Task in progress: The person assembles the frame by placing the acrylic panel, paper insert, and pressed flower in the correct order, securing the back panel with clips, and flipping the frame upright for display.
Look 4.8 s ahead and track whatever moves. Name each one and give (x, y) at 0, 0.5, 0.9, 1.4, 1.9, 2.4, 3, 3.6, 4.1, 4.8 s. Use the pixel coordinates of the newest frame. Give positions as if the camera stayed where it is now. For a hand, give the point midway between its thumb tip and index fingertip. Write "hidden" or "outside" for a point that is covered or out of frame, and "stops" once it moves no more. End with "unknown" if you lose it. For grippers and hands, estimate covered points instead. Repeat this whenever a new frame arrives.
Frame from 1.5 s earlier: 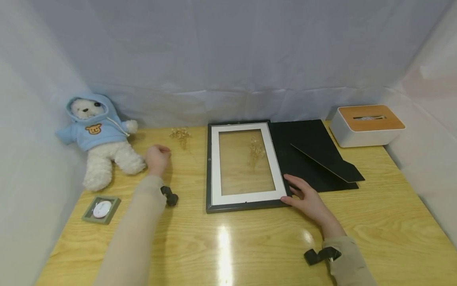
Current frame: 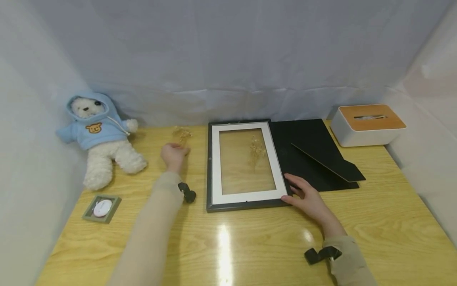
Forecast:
dried flower sprig: (183, 133) (195, 135) (197, 135) (197, 133) (196, 135) (205, 130) (235, 136) (241, 140) stops
left hand: (181, 146) (181, 147) (181, 147) (180, 147) (181, 149) (189, 147) (217, 150) (229, 152) (233, 157) (211, 167)

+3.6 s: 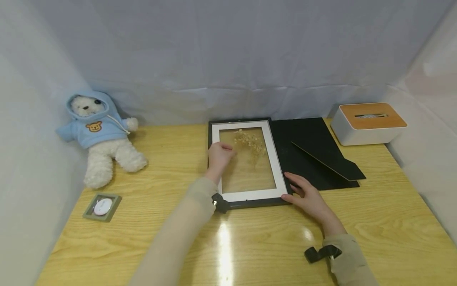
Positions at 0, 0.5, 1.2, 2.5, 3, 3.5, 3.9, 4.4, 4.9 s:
left hand: (229, 150) (233, 156) (212, 166) (211, 186) (211, 188) unknown
right hand: (276, 183) (276, 183) (276, 183) (276, 183) (275, 183) (308, 167) (320, 162) stops

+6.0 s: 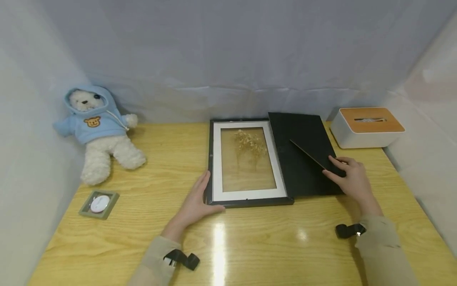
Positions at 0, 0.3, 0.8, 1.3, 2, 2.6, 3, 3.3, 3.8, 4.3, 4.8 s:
black back panel with stand: (306, 153) (293, 155) (276, 155) (270, 156) (264, 152) (258, 150) (254, 152) (251, 153) (248, 157) stops
left hand: (212, 187) (211, 183) (229, 173) (239, 166) (228, 161) (220, 159) (214, 163) (213, 167) (207, 169) stops
right hand: (317, 164) (307, 164) (292, 165) (285, 165) (291, 161) (289, 161) (282, 162) (279, 162) (275, 165) (270, 166) (268, 170)

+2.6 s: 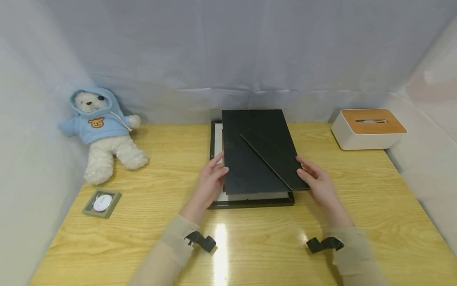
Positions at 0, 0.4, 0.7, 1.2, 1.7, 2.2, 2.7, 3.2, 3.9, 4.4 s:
black back panel with stand: (258, 151) (254, 153) (252, 154) (249, 158) stops
left hand: (221, 159) (215, 164) (213, 168) (208, 169) (209, 171) (209, 172) (212, 173) (213, 173) (212, 170) (212, 169)
right hand: (289, 162) (283, 163) (279, 163) (275, 165) (270, 167) (268, 170) (268, 170) (268, 170) (269, 171) (272, 175)

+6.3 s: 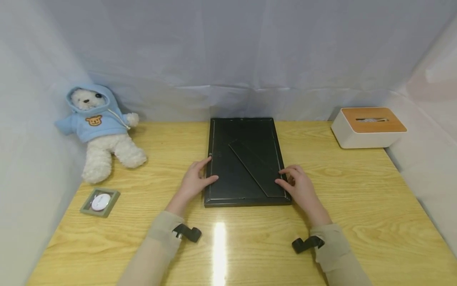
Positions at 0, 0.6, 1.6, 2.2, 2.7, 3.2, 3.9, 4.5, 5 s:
left hand: (209, 165) (209, 151) (212, 145) stops

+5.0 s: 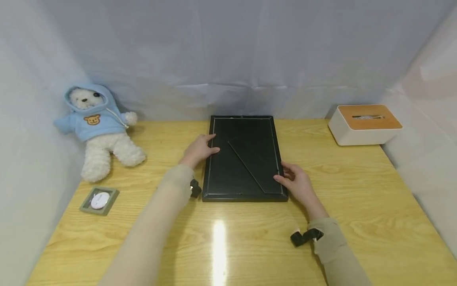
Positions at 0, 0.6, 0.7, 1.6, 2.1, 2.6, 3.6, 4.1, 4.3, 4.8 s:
left hand: (212, 141) (208, 157) (208, 158) (208, 161) stops
right hand: (271, 168) (269, 172) (270, 173) (269, 173) (274, 163) (270, 142) (266, 142) stops

